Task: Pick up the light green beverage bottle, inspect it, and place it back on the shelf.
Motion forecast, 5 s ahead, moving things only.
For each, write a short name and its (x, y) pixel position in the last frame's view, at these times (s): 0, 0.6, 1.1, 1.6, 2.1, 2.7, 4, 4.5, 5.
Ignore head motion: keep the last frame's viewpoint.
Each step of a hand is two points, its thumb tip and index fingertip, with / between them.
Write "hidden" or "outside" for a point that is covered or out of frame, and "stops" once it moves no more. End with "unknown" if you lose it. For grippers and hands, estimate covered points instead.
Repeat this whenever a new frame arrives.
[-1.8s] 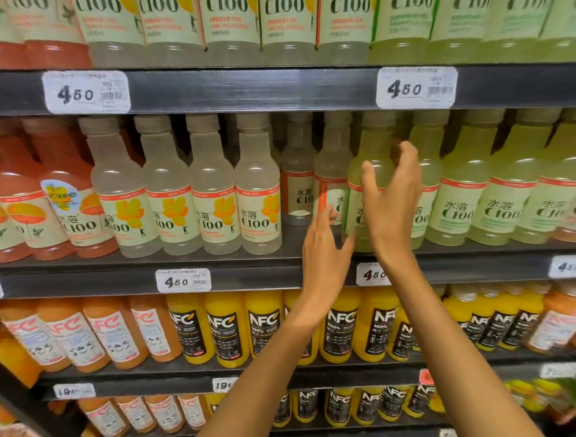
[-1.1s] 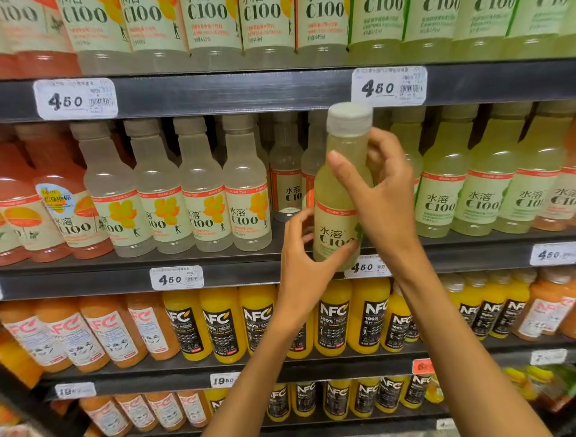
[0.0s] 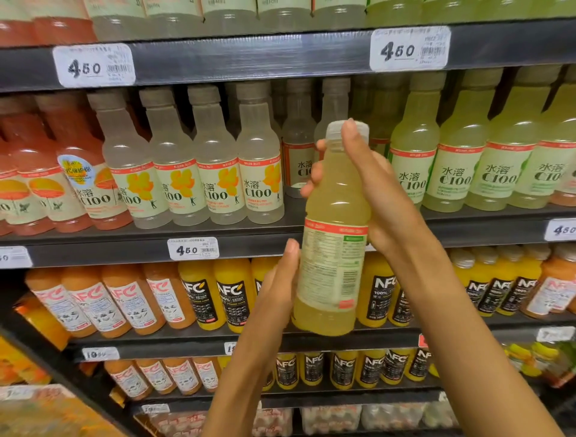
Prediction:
light green C100 bottle: (335, 231) (334, 241) (332, 249) (339, 236) (332, 229) (348, 241) (341, 239) (325, 228) (339, 233)
left hand: (297, 241)/(334, 244) (303, 241)/(347, 250) (312, 234)/(357, 237) (363, 289)/(352, 254) (351, 289)/(325, 224) (358, 307)/(341, 248) (328, 257)/(346, 250) (353, 274)/(327, 242) (357, 292)/(344, 263)
right hand: (340, 124)/(312, 148) (332, 141)/(311, 161) (351, 160)/(297, 223) (333, 138)/(317, 156) (340, 198)/(303, 140) (359, 149)/(325, 168) (339, 150)/(311, 152) (312, 180)/(313, 154) (338, 146)/(316, 147)

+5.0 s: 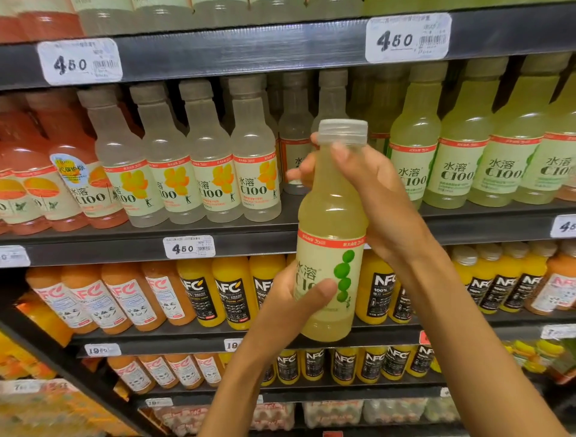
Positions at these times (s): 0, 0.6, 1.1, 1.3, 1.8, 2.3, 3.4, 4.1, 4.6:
light green C100 bottle: (333, 232) (345, 228) (345, 225) (343, 211) (333, 165) (343, 153) (357, 148) stops
light green C100 bottle: (415, 140) (415, 140) (415, 140) (415, 140) (415, 140) (415, 140) (415, 140) (429, 141) (482, 178)
left hand: (349, 295)/(340, 262) (346, 264)/(359, 259) (315, 262)/(347, 250) (314, 245)/(346, 240) (342, 231)/(313, 187) (348, 211)/(322, 171) (363, 201)/(335, 165) (432, 203)/(394, 165) (506, 224)/(464, 196)
right hand: (330, 143)/(309, 143) (355, 113)/(314, 139) (366, 108)/(318, 133) (355, 113)/(324, 136) (341, 87)/(328, 97) (347, 93)/(362, 110) (406, 113)/(425, 91) (418, 106)/(424, 102) (502, 85)/(458, 93)

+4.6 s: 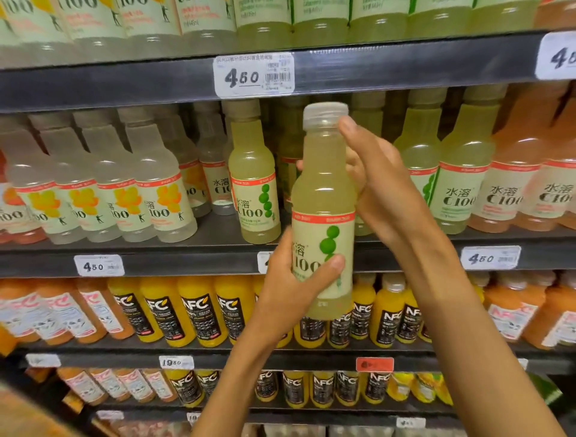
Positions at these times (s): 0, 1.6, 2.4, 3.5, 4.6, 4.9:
light green C100 bottle: (324, 214) (303, 269) (308, 246) (328, 242) (316, 194) (311, 181)
left hand: (345, 262)/(329, 229) (295, 242)/(326, 285) (326, 305)/(295, 243) (284, 267)/(321, 261) (329, 241)/(301, 209) (322, 223)/(289, 194)
right hand: (335, 124)/(311, 128) (293, 182)/(271, 201) (290, 240)/(289, 180) (326, 140)/(310, 147) (316, 120)/(315, 120) (309, 114)/(325, 110)

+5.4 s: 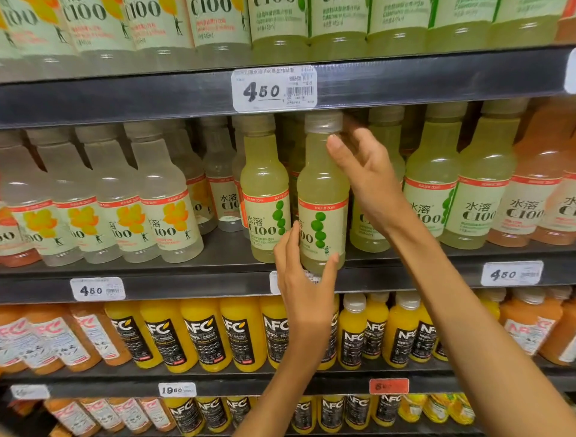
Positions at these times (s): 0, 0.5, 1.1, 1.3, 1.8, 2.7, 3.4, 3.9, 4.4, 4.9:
light green C100 bottle: (323, 195) (317, 185) stops
light green C100 bottle: (374, 185) (374, 185) (374, 185) (374, 185) (390, 201) (449, 296) (507, 311) (492, 300) (477, 325) (488, 299)
left hand: (335, 254)/(300, 218) (333, 246)/(298, 230) (338, 246)/(321, 216) (354, 249)/(346, 215) (400, 269)/(354, 217) (439, 326)/(454, 314) (493, 322)/(539, 330) (482, 315)/(518, 320) (466, 305)/(518, 339) (545, 393)/(489, 324)
right hand: (324, 139)/(325, 137) (321, 161)/(331, 152) (378, 151)/(402, 135) (366, 159)/(389, 144) (372, 165)/(392, 138) (447, 188)/(418, 192) (516, 183)/(472, 199) (475, 182)/(448, 196) (413, 234)/(411, 254) (487, 187)/(434, 185)

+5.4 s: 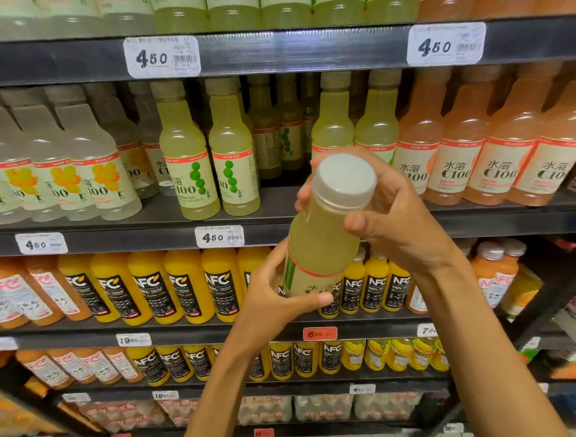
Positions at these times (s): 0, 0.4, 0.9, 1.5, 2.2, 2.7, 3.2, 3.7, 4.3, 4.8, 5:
light green C100 bottle: (324, 234) (329, 233) (330, 220) (331, 220) (328, 209) (317, 210) (294, 167) (284, 155) (280, 146) stops
left hand: (338, 297)/(319, 236) (335, 268)/(331, 245) (311, 252)/(337, 241) (323, 255)/(342, 246) (339, 252)/(328, 230) (305, 251)/(316, 238) (309, 225)/(280, 188) (303, 206)/(265, 175) (294, 205)/(263, 185) (303, 198)/(272, 171) (307, 199)/(283, 171)
right hand: (338, 205)/(307, 157) (327, 146)/(308, 158) (329, 131)/(313, 148) (328, 132)/(313, 145) (329, 122)/(315, 125) (321, 147)/(306, 124) (295, 114)/(286, 113) (282, 126)/(288, 110) (271, 129)/(289, 129) (331, 105)/(347, 103) (316, 111)/(333, 113)

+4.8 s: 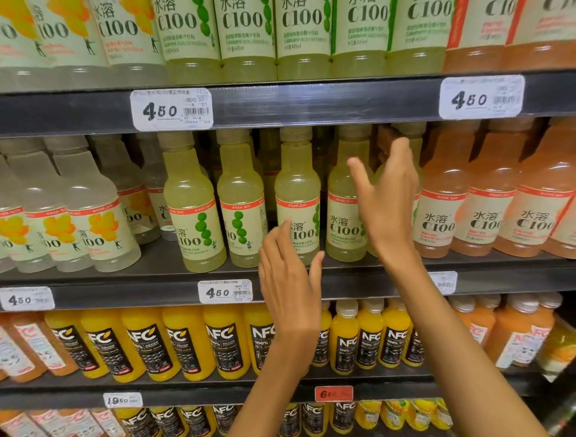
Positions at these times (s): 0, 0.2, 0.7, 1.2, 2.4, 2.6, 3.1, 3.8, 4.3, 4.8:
light green C100 bottle: (348, 196) (348, 196) (369, 219) (378, 290) (380, 330) (377, 334) (385, 309) (399, 332) (397, 330) (390, 309)
left hand: (319, 251)/(285, 221) (324, 253)/(297, 221) (386, 294)/(334, 235) (391, 364)/(377, 310) (373, 330)/(431, 325) (360, 329)/(411, 310) (405, 384)/(386, 326) (405, 397)/(388, 320) (390, 371)/(377, 329) (360, 321)/(390, 313)
right hand: (352, 155)/(369, 153) (334, 160)/(353, 162) (368, 159)/(365, 143) (369, 187)/(348, 193) (355, 223)/(339, 252) (345, 237)/(325, 265) (378, 188)/(354, 185) (370, 247)/(360, 228) (391, 201)/(355, 214) (381, 191)/(350, 199)

